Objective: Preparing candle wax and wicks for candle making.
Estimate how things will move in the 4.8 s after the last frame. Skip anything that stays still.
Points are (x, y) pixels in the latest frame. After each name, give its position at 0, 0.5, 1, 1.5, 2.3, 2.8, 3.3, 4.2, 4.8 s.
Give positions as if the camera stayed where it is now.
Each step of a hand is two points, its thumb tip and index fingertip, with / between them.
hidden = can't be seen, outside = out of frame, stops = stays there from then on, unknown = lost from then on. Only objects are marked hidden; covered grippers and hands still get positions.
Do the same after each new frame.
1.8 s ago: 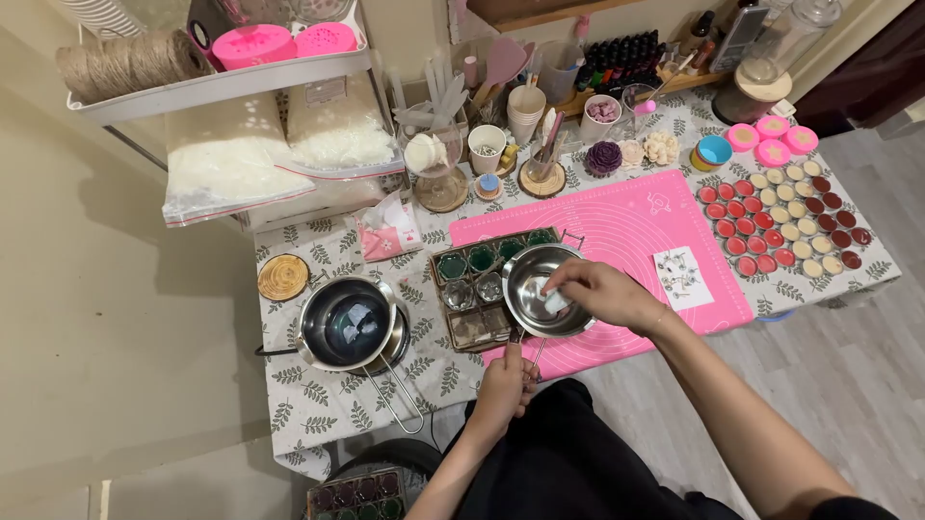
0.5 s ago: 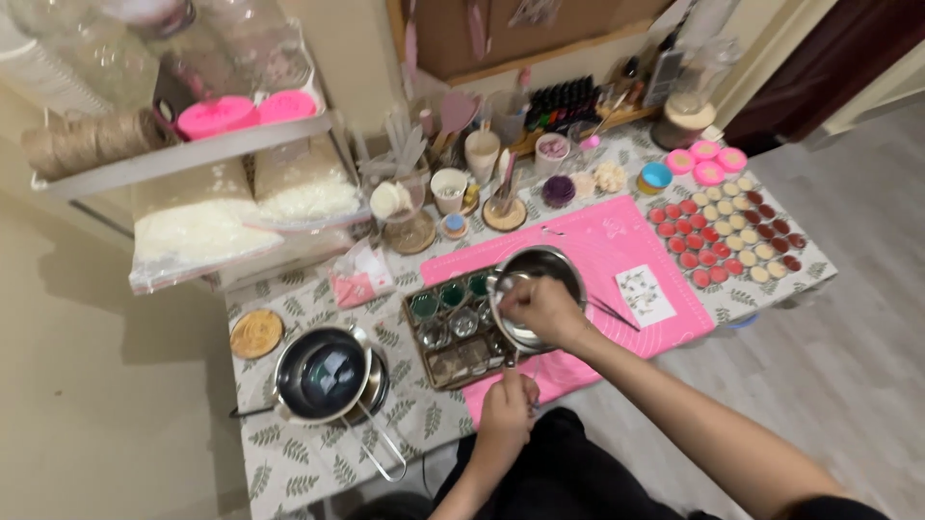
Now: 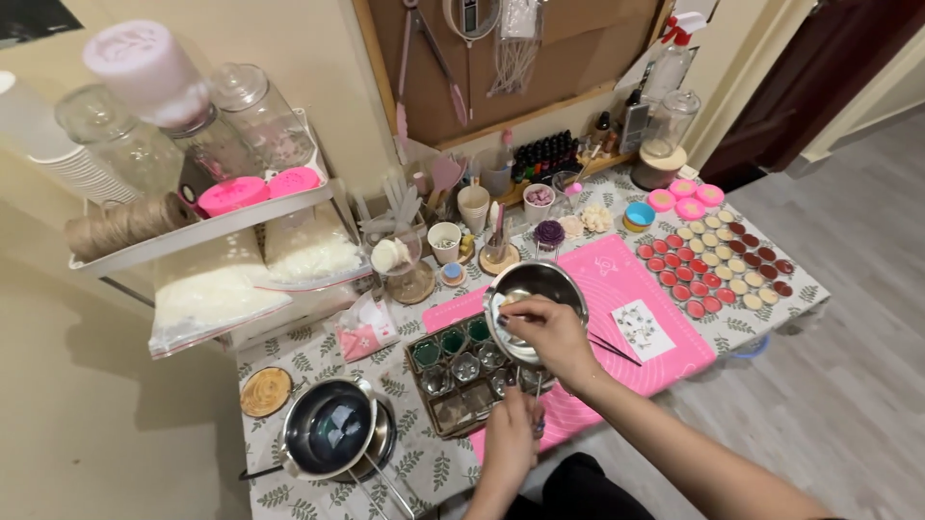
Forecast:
empty steel melting pot: (536, 311) (529, 310) (548, 318) (522, 321) (562, 339) (602, 343) (734, 354) (882, 271) (880, 206)
small white tissue: (499, 308) (524, 342) (512, 345) (501, 348) hidden hidden (691, 352) (844, 267) (837, 201)
left hand: (509, 384)/(534, 424) (503, 387)/(527, 426) (519, 391)/(548, 437) (499, 389)/(526, 433) (519, 397)/(539, 447) (557, 400)/(575, 454) (685, 401)/(705, 457) (841, 307)/(854, 350) (848, 240)/(868, 273)
right hand: (510, 325)/(504, 314) (543, 347)/(533, 346) (542, 320)/(538, 313) (512, 356)/(501, 350) (591, 335)/(590, 330) (564, 363)/(561, 357) (688, 356)/(682, 353) (855, 278)/(842, 272) (857, 216)/(847, 210)

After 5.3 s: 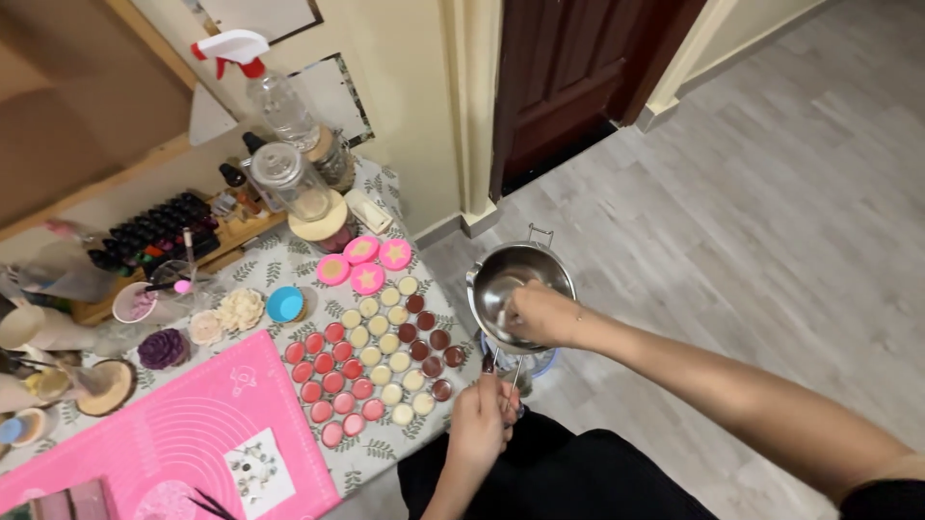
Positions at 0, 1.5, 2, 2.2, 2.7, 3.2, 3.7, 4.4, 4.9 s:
empty steel melting pot: (522, 295) (569, 286) (566, 283) (552, 280) (564, 290) (529, 280) (546, 288) (553, 310) (417, 288)
small white tissue: (506, 318) (563, 245) (594, 222) (590, 234) (581, 236) (618, 270) (518, 284) (549, 347) (581, 326)
left hand: (486, 368)/(514, 409) (525, 349)/(544, 397) (529, 357)/(550, 401) (517, 357)/(539, 396) (526, 364)/(549, 404) (494, 359)/(522, 398) (508, 364)/(534, 407) (520, 377)/(536, 412) (423, 386)/(450, 400)
right hand: (509, 328)/(506, 323) (583, 259)/(569, 244) (605, 246)/(594, 228) (601, 261)/(592, 244) (595, 256)/(581, 238) (639, 279)/(622, 266) (533, 307)/(526, 305) (545, 340)/(540, 337) (593, 323)/(577, 317)

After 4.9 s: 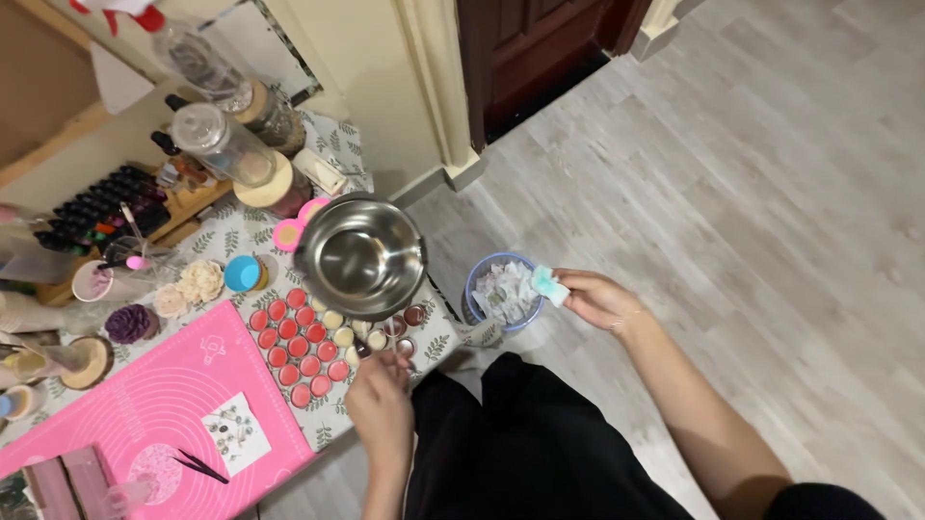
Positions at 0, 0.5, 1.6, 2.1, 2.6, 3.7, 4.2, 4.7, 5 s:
empty steel melting pot: (360, 257) (292, 280) outside outside outside outside outside stops
left hand: (370, 357)/(401, 368) (318, 376)/(364, 386) outside unknown
right hand: (561, 281)/(546, 276) (562, 340)/(567, 333) outside outside outside outside outside (186, 439)/(207, 419) (116, 426)/(128, 407)

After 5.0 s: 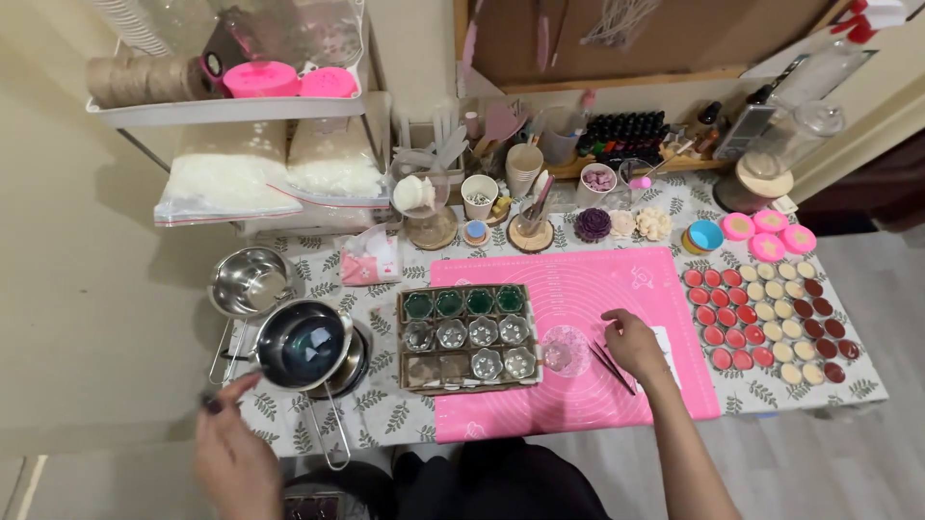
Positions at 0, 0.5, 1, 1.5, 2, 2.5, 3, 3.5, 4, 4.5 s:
steel melting pot with dark wax: (302, 345) (302, 345) (302, 345) (302, 345) (302, 345) (302, 345) (297, 327) (307, 328) stops
small stirring spoon: hidden hidden hidden hidden (542, 196) (418, 307) (407, 306) (292, 325) (293, 319) (287, 344)
left hand: (202, 406)/(254, 384) (219, 411)/(251, 384) (212, 438)/(234, 423) (163, 503)/(199, 482) (187, 472)/(213, 461) (336, 420)/(280, 424) (313, 425)/(311, 415) (314, 416)/(316, 422) (304, 416)/(307, 425) (297, 418)/(301, 427)
right hand: (611, 329)/(606, 317) (589, 317)/(580, 338) (593, 310)/(596, 308) (555, 183)/(557, 164) (542, 188)/(545, 181) (434, 306)/(431, 303) (438, 297)/(428, 297) (314, 323)/(309, 314) (315, 320)/(312, 311) (298, 340)/(291, 333)

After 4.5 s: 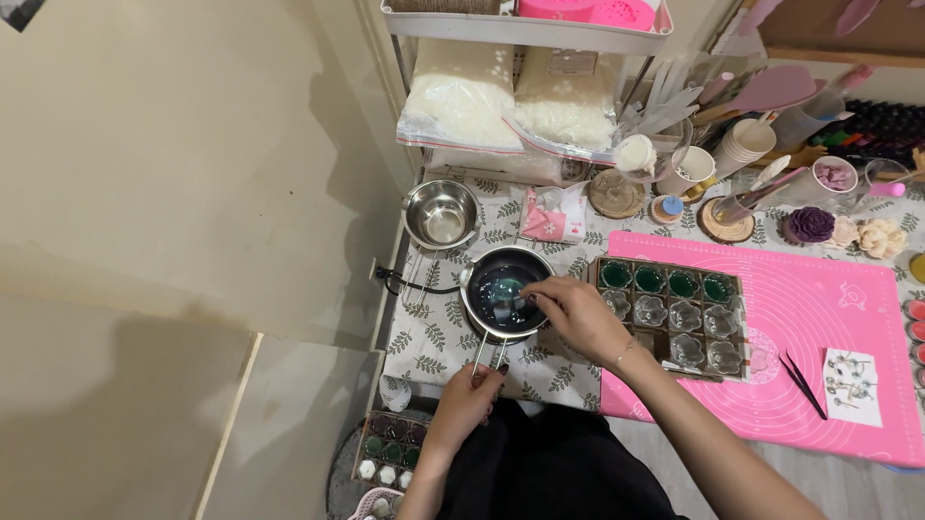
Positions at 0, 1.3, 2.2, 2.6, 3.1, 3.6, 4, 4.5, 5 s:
small stirring spoon: (523, 300) (516, 297) (508, 281) (521, 278) (520, 286) (512, 288) (514, 292) (508, 281) (524, 289)
right hand: (538, 299)/(526, 290) (522, 292)/(517, 289) (522, 270)/(516, 267) (537, 287)/(526, 277) (535, 297)/(527, 288) (528, 301)/(519, 296) (521, 283)/(513, 283) (517, 271)/(511, 269) (527, 281)/(518, 270)

